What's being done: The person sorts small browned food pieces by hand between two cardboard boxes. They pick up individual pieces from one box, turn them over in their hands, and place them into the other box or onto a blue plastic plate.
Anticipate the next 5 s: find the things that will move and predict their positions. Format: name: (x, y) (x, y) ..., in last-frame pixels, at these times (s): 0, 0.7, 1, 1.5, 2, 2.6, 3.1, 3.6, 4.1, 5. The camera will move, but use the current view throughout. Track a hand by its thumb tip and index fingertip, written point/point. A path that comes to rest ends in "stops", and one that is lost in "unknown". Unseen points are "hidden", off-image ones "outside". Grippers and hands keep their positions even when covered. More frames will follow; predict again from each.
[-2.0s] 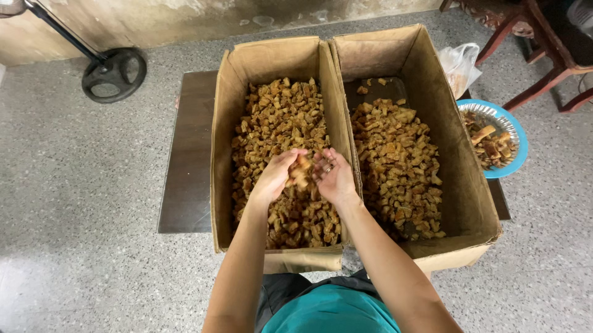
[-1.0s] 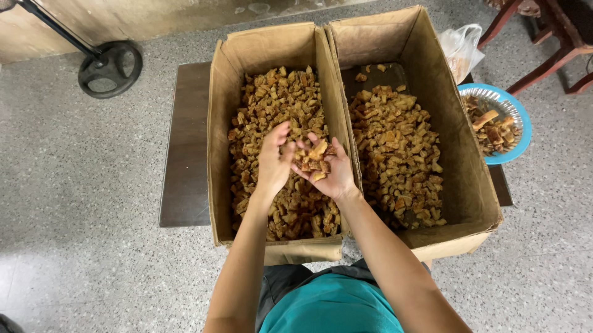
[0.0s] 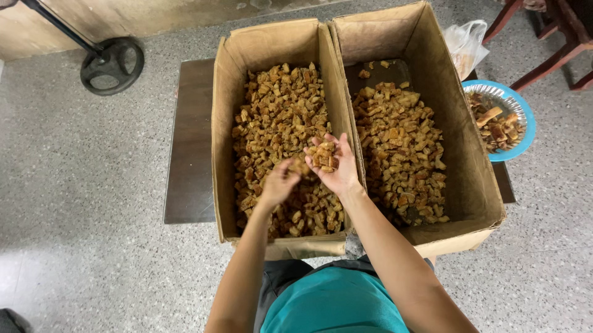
handful of browned food pieces: (322, 156) (318, 162) (316, 165) (319, 159) (322, 157) (320, 159) (316, 163) (319, 157) (340, 150) hidden
left hand: (301, 173)/(300, 172) (302, 152)/(307, 146) (308, 150)/(315, 142) (302, 154)/(300, 137) (309, 155)/(312, 131) (306, 151)/(311, 155) (310, 156)/(307, 149) (302, 155)/(301, 141) (331, 210)/(325, 172) (319, 208)/(315, 179)
right hand: (344, 135)/(325, 137) (337, 137)/(315, 139) (340, 136)/(308, 142) (335, 143)/(315, 138) (337, 142)/(313, 139) (333, 143)/(317, 146) (319, 144)/(312, 148) (329, 141)/(315, 138) (351, 130)/(336, 133) (348, 126)/(346, 129)

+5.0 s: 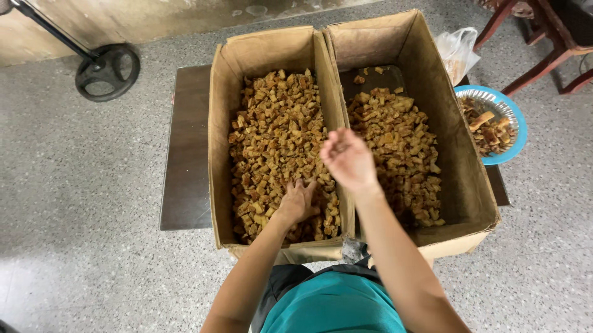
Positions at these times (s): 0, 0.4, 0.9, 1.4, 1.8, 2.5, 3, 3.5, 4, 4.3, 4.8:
handful of browned food pieces: hidden (304, 166) (318, 158) (316, 159) (316, 160) (327, 157) (324, 157) (309, 163) (310, 166) (312, 169) (311, 163)
left hand: (317, 210)/(313, 181) (302, 155)/(311, 147) (313, 130)/(322, 128) (295, 156)/(293, 145) (297, 152)/(299, 137) (322, 187)/(318, 174) (292, 174)/(296, 168) (306, 150)/(305, 137) (301, 145)/(308, 142) (319, 153)/(314, 143) (292, 141)/(304, 136)
right hand: (346, 129)/(344, 132) (332, 142)/(314, 146) (332, 143)/(307, 138) (334, 142)/(311, 134) (330, 142)/(307, 136) (342, 136)/(326, 140) (335, 139)/(325, 132) (319, 142)/(301, 151) (323, 140)/(302, 149) (331, 139)/(307, 150) (328, 136)/(303, 140)

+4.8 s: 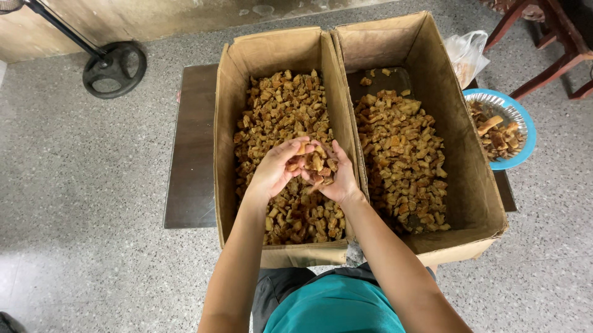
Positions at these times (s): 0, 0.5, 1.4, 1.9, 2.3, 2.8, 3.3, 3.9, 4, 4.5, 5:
handful of browned food pieces: (316, 166) (319, 159) (325, 158) (323, 159) (340, 158) hidden hidden hidden hidden hidden hidden
handful of browned food pieces: hidden hidden hidden hidden hidden hidden hidden (306, 198) (291, 179) (304, 165) (311, 167)
left hand: (298, 143)/(310, 138) (296, 153)/(300, 130) (312, 171)/(311, 168) (300, 164)/(304, 165) (294, 167)/(296, 166) (332, 233)/(317, 185) (306, 216)/(311, 189) (310, 199)/(311, 187) (302, 165)/(296, 157) (295, 145)/(308, 146) (300, 145)/(308, 144)
right hand: (334, 138)/(309, 142) (336, 141)/(312, 138) (340, 141)/(320, 137) (340, 141)/(318, 137) (354, 135)/(337, 137) (408, 170)/(403, 166) (316, 143)/(316, 144) (330, 146)/(328, 148) (330, 146)/(326, 148) (323, 146)/(307, 149) (326, 142)/(302, 152)

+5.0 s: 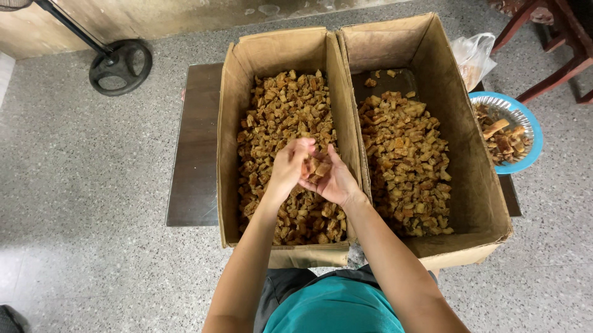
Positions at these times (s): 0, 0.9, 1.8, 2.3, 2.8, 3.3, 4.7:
handful of browned food pieces: (314, 167) (321, 165) (322, 162) (321, 167) (315, 169) (378, 150) (357, 134)
left hand: (304, 145)/(312, 144) (310, 143)/(318, 132) (319, 165)/(320, 153) (317, 160)/(319, 155) (292, 157)/(315, 153) (362, 139)/(369, 130) (346, 119)/(348, 113)
right hand: (330, 143)/(306, 152) (337, 142)/(312, 141) (345, 140)/(317, 141) (338, 142)/(313, 150) (316, 154)/(311, 152) (398, 136)/(387, 135) (367, 125)/(362, 125)

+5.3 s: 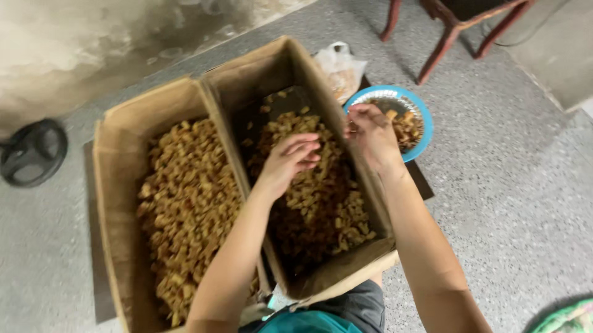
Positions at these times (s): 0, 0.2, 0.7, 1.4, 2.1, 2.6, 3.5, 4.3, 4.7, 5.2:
handful of browned food pieces: hidden hidden hidden (308, 207) (298, 166) (302, 171) (308, 177) (319, 171) (299, 165) (293, 152)
left hand: (307, 146)/(314, 138) (259, 169)/(260, 164) (329, 241)/(323, 199) (308, 205)/(311, 195) (288, 163)/(278, 159) (299, 164)/(292, 151) (300, 159)/(299, 154) (326, 188)/(317, 162) (281, 155)/(292, 154) (272, 147)/(287, 138)
right hand: (356, 115)/(354, 110) (314, 138)/(312, 130) (317, 157)/(316, 153) (325, 156)/(324, 154) (320, 152)/(312, 154) (312, 157)/(307, 151) (314, 157)/(307, 156) (333, 152)/(321, 154) (333, 153)/(328, 146) (308, 161)/(306, 155)

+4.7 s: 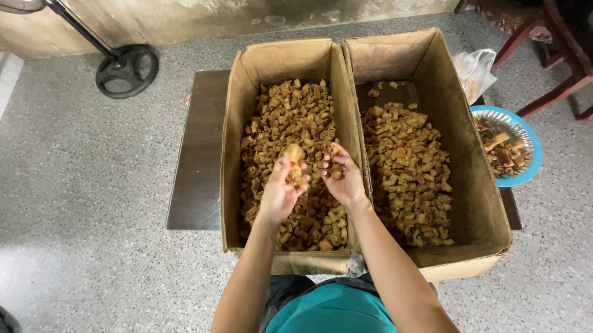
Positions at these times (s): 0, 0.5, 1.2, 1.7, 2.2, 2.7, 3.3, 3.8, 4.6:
handful of browned food pieces: (304, 167) (298, 154) (312, 158) (313, 169) (318, 166) (311, 167) (311, 166) (325, 163) (314, 167)
left hand: (286, 157)/(297, 156) (278, 149)/(292, 140) (311, 155)/(305, 149) (304, 159)/(313, 163) (305, 159)/(304, 155) (307, 160)/(310, 155) (297, 158)/(307, 157) (320, 166)/(312, 153) (308, 160)/(308, 157)
right hand: (337, 156)/(333, 149) (312, 163)/(310, 158) (317, 162)/(318, 152) (326, 159)/(322, 159) (336, 152)/(330, 149) (315, 166)/(312, 157) (327, 158)/(322, 157) (335, 154)/(323, 154) (322, 160)/(319, 157)

